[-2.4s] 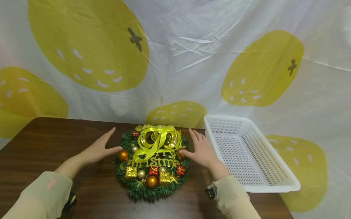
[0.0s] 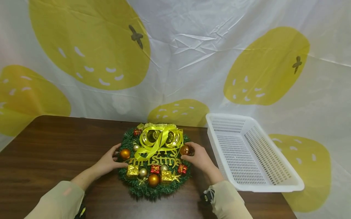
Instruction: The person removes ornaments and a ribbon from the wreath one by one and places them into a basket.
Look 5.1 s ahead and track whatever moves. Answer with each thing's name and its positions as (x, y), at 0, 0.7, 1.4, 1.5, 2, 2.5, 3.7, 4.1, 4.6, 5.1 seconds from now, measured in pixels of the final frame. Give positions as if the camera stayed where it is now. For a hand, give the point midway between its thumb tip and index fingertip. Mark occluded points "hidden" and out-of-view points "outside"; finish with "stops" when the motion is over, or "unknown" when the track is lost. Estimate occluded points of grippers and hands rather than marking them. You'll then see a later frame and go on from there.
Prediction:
shiny copper ball ornament: (186, 150) (191, 139) (206, 126) (209, 125) (224, 123) (232, 133) (239, 144) (226, 156) stops
right hand: (184, 147) (189, 137) (205, 124) (209, 123) (224, 121) (229, 132) (235, 141) (235, 135) (208, 126) (180, 143)

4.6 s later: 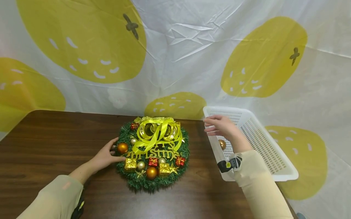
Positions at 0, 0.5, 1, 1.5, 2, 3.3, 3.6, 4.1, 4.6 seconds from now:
small gold ball ornament: (162, 161) (162, 161) (162, 161) (162, 160) (162, 159) (182, 138) (192, 132) (214, 125) (227, 127)
right hand: (205, 119) (177, 136) (164, 154) (163, 158) (163, 155) (185, 133) (195, 128) (216, 122) (227, 124)

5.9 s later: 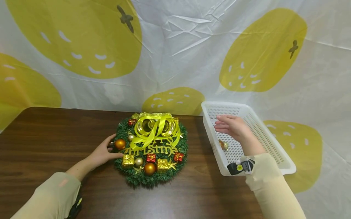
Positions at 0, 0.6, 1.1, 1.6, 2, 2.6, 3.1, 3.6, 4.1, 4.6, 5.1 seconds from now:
matte orange ball ornament: (150, 168) (150, 168) (150, 168) (150, 168) (150, 168) (150, 168) (151, 161) (156, 151) (169, 140) (190, 130) (219, 119)
right hand: (217, 117) (193, 121) (167, 140) (157, 153) (152, 162) (152, 166) (154, 158) (160, 148) (171, 137) (192, 128) (219, 117)

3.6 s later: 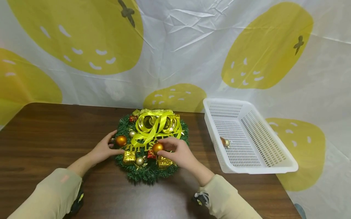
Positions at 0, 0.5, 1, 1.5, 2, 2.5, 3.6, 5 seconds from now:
matte orange ball ornament: (157, 148) (170, 137) (191, 127) (221, 116) (234, 125) (236, 152) stops
right hand: (161, 145) (172, 135) (193, 125) (221, 114) (234, 122) (235, 122) (162, 139) (143, 154)

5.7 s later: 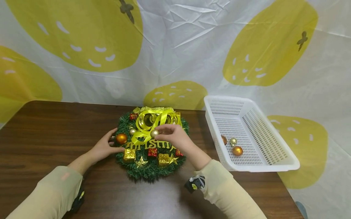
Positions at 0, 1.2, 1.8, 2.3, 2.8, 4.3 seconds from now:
small gold ball ornament: (155, 134) (208, 112) (231, 113) (238, 123) (235, 131) (255, 150)
right hand: (157, 133) (207, 110) (229, 112) (234, 121) (237, 125) (175, 100)

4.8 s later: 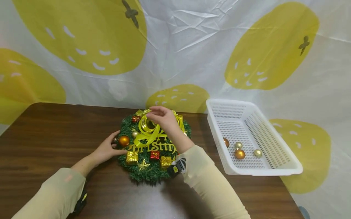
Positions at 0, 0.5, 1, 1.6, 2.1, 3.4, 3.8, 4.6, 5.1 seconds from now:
small gold ball ornament: (135, 134) (135, 134) (135, 134) (135, 136) (134, 136) (140, 126) (142, 124) (146, 121) (152, 118)
right hand: (151, 112) (139, 121) (138, 128) (137, 133) (136, 134) (142, 124) (143, 122) (148, 120) (154, 117)

